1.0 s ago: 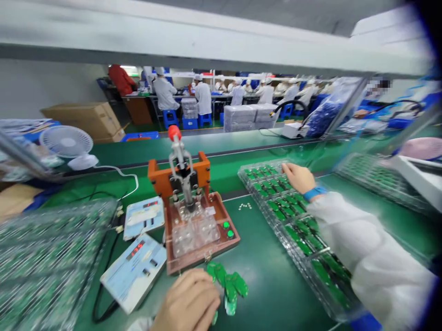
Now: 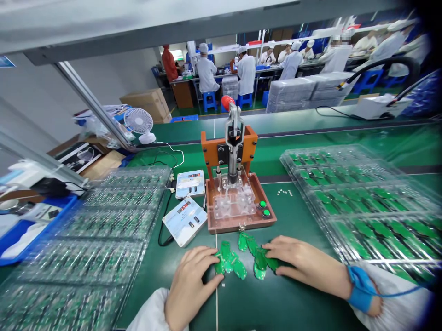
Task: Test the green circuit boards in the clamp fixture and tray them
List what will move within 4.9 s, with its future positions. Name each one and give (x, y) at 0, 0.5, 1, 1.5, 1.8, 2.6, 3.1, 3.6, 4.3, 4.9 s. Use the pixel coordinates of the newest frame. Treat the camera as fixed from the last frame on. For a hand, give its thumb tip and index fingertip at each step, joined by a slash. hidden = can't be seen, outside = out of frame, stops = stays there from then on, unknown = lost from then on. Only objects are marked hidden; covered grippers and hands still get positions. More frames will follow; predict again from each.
red-handled clamp lever: (227, 103) (227, 103) (227, 103) (227, 103) (227, 103) (232, 80) (249, 173) (241, 177) stops
green circuit board: (220, 264) (224, 210) stops
green circuit board: (271, 261) (245, 209) (242, 206) (242, 206) (239, 207) (239, 207) (239, 207) (239, 207) hidden hidden
left hand: (217, 274)/(219, 265) (223, 213)/(224, 207) (225, 213)/(226, 209) (225, 216)/(227, 207) (228, 224)/(233, 219) (247, 251)/(251, 245) (249, 250)/(251, 245) (249, 250)/(252, 245) (204, 209)/(205, 202) (197, 223)/(195, 191)
right hand: (275, 272)/(264, 262) (245, 213)/(239, 203) (243, 212)/(236, 202) (245, 215)/(240, 207) (262, 181)/(256, 177) (232, 16)/(208, 56) (248, 181)/(229, 165) (239, 195)/(235, 180) stops

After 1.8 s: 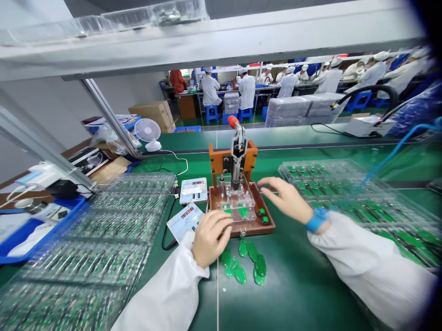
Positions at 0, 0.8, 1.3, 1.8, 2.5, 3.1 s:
red-handled clamp lever: (233, 121) (242, 111) (252, 178) (244, 183) stops
left hand: (230, 228)/(235, 223) (248, 254)/(251, 249) (250, 253)/(252, 249) (250, 253)/(252, 249) (209, 213)/(210, 207) (200, 228)/(199, 197)
right hand: (262, 189)/(257, 185) (244, 76)/(223, 92) (251, 184)/(238, 171) (243, 198)/(241, 183) stops

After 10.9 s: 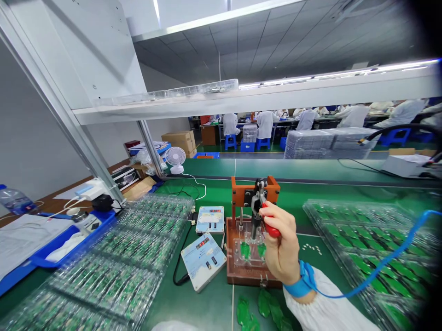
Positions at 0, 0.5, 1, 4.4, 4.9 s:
red-handled clamp lever: (271, 223) (257, 160) stops
right hand: (272, 235)/(264, 219) (254, 150)/(250, 160) (289, 187)/(288, 180) outside outside

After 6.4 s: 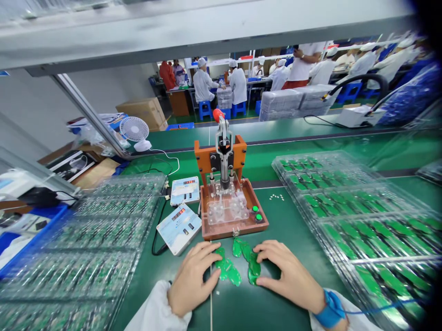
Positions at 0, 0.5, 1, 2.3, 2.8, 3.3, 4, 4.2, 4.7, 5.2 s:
red-handled clamp lever: (218, 115) (218, 115) (218, 115) (217, 95) (230, 176) stops
green circuit board: (219, 256) (214, 251) (219, 212) stops
green circuit board: (255, 264) (258, 260) (236, 210) (231, 211) (231, 211) (231, 211) hidden hidden hidden hidden
left hand: (216, 268)/(223, 261) (211, 257)/(216, 248) (217, 218)/(221, 214) (246, 260)/(251, 253) (249, 262)/(251, 252) (251, 263)/(251, 253) (192, 219)/(192, 196) (190, 229)/(190, 195) (192, 230)/(191, 196) (185, 233)/(185, 198)
right hand: (255, 280)/(259, 266) (257, 269)/(257, 258) (234, 216)/(231, 207) (213, 73)/(200, 83) (237, 184)/(217, 168) (229, 199)/(224, 188) stops

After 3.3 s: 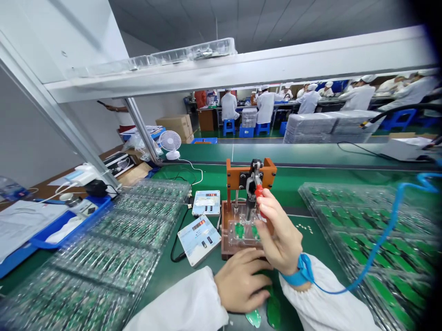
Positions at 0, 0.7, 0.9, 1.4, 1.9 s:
left hand: (272, 297)/(272, 285) (212, 231)/(213, 209) (208, 242)/(212, 208) (210, 243)/(212, 208) (203, 245)/(206, 209)

